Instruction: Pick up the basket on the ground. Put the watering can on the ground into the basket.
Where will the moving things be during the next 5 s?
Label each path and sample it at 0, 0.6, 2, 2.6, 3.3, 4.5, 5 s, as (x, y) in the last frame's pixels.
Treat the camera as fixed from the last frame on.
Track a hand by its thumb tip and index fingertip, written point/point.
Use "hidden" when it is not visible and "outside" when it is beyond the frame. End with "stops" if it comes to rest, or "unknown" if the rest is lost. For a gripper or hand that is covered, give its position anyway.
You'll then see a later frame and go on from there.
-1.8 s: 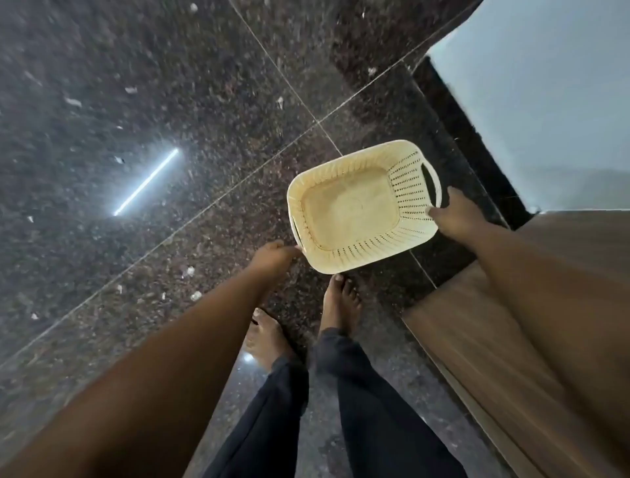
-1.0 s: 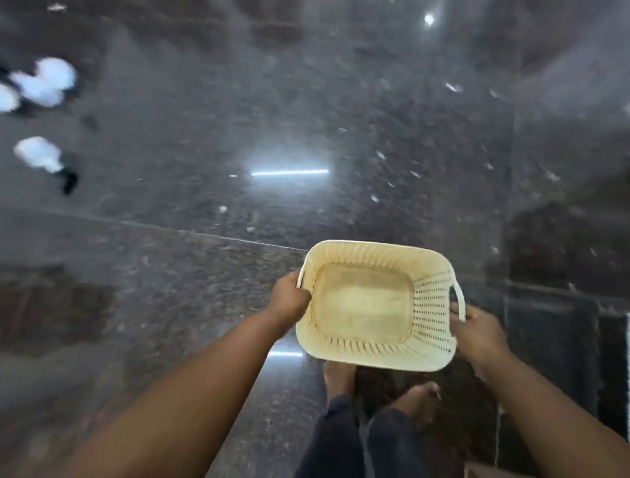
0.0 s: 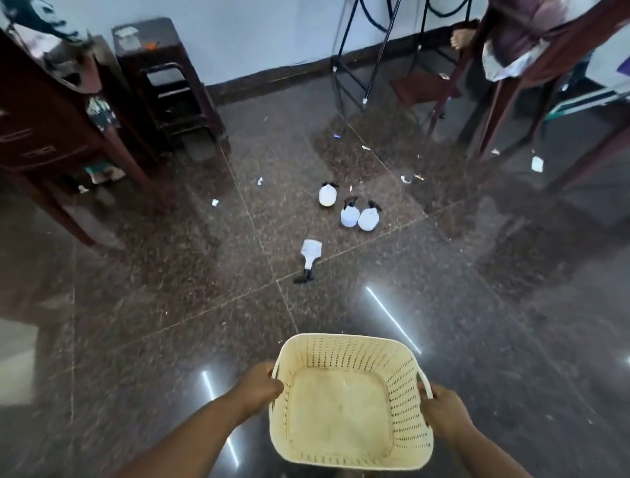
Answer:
cream plastic basket: (348, 402) (363, 223) (364, 233) stops
white spray bottle with black trigger: (349, 215) (349, 215) (349, 215) (355, 210) (362, 219) (358, 233) (358, 233)
white spray bottle with black trigger: (369, 218) (369, 218) (369, 218) (373, 225) (383, 219) (377, 234) (377, 234)
left hand: (278, 392)/(291, 385) (317, 212)/(328, 208) (350, 189)/(346, 191) (350, 196)/(350, 197) (362, 201)/(363, 204) (313, 252)/(293, 263) (313, 266)/(302, 267)
right hand: (426, 407)/(414, 407) (411, 223)/(406, 226) (388, 205)/(389, 206) (369, 207)/(379, 207) (382, 211)/(383, 203) (338, 190)/(342, 193) unknown

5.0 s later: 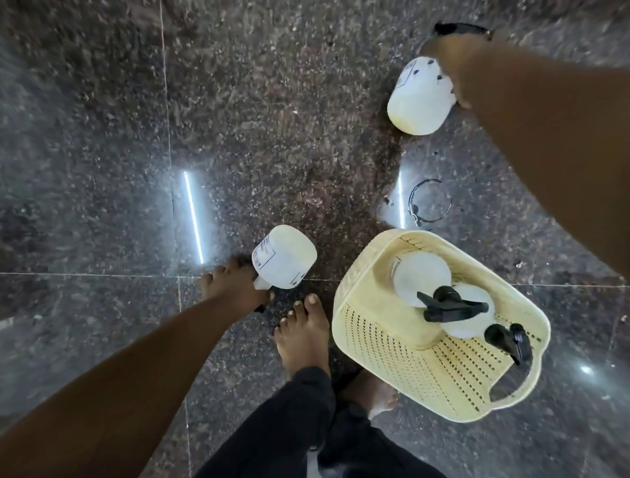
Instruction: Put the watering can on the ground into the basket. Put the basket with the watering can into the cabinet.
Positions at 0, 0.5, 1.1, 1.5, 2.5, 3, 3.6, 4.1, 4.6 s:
cream plastic basket: (438, 323) (438, 323) (438, 323) (438, 323) (445, 348) outside outside outside outside
white spray bottle with black trigger: (442, 126) (451, 164) (495, 434) (417, 341) (419, 359) outside outside outside outside
white spray bottle with black trigger: (424, 282) (424, 282) (424, 282) (424, 282) (436, 304) outside outside outside outside
white spray bottle with black trigger: (471, 312) (471, 312) (471, 312) (471, 312) (485, 344) outside outside outside outside
white spray bottle with black trigger: (282, 259) (309, 253) (419, 375) (395, 314) (391, 344) outside outside outside outside
left hand: (270, 294)/(253, 265) (306, 298)/(298, 321) (426, 416)/(385, 413) (395, 329)/(369, 323) (364, 302)/(378, 316) unknown

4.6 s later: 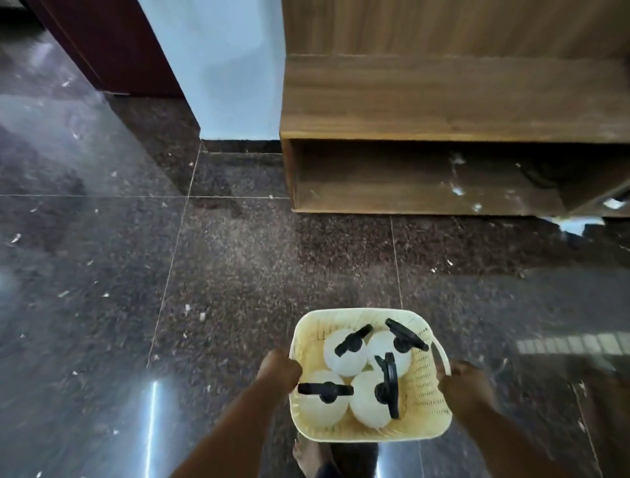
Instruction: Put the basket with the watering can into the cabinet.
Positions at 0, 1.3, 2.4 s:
cream plastic basket: (369, 376) (364, 177) (353, 146)
white spray bottle with black trigger: (375, 397) (366, 188) (366, 132)
white spray bottle with black trigger: (346, 351) (351, 171) hidden
white spray bottle with black trigger: (391, 352) (369, 171) hidden
white spray bottle with black trigger: (323, 398) (338, 191) (344, 135)
left hand: (291, 372)/(296, 367) (318, 172)/(320, 164) (347, 171)/(337, 139)
right hand: (440, 379)/(434, 379) (401, 170)/(399, 170) (357, 169)/(350, 147)

